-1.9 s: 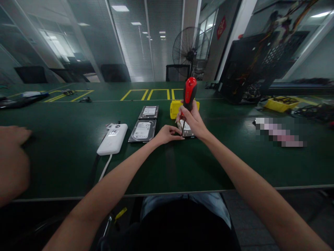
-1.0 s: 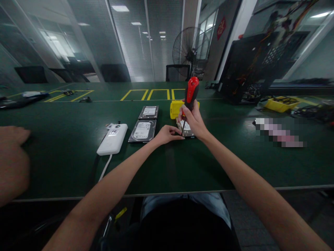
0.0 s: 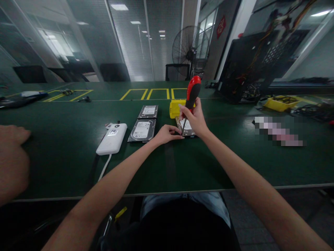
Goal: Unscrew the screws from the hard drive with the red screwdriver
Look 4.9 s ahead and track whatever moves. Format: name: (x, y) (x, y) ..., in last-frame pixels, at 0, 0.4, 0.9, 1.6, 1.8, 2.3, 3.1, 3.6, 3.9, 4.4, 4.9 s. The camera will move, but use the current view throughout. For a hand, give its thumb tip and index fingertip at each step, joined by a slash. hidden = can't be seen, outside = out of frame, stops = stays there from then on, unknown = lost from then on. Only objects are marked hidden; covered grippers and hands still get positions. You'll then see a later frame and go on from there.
right hand: (180, 106)/(187, 102) (186, 103)/(189, 102) (187, 103)/(184, 99) (186, 103)/(182, 98) (186, 103)/(183, 98) (186, 103)/(183, 98) (185, 103)/(183, 97) (182, 104)/(187, 102) (190, 97)/(182, 99) (180, 102)/(186, 99) (180, 98)/(181, 101)

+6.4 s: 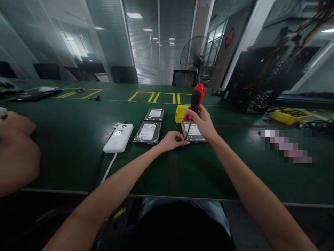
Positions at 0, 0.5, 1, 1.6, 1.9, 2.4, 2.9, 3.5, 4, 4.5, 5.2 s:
right hand: (187, 111)/(189, 109) (182, 113)/(180, 108) (184, 112)/(187, 112) (185, 110)/(191, 111) (187, 109)/(189, 112) (184, 113)/(187, 116) (185, 112)/(189, 117) (192, 108)/(188, 110) (189, 111)/(188, 100) (185, 114)/(190, 108) (188, 110)/(187, 107)

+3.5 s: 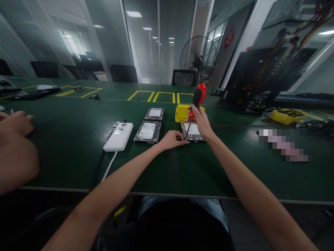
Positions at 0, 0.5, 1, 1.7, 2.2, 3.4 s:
right hand: (193, 107)/(188, 109) (189, 111)/(188, 99) (185, 113)/(190, 107) (188, 109)/(187, 106) (186, 111)/(191, 109) (185, 112)/(188, 108)

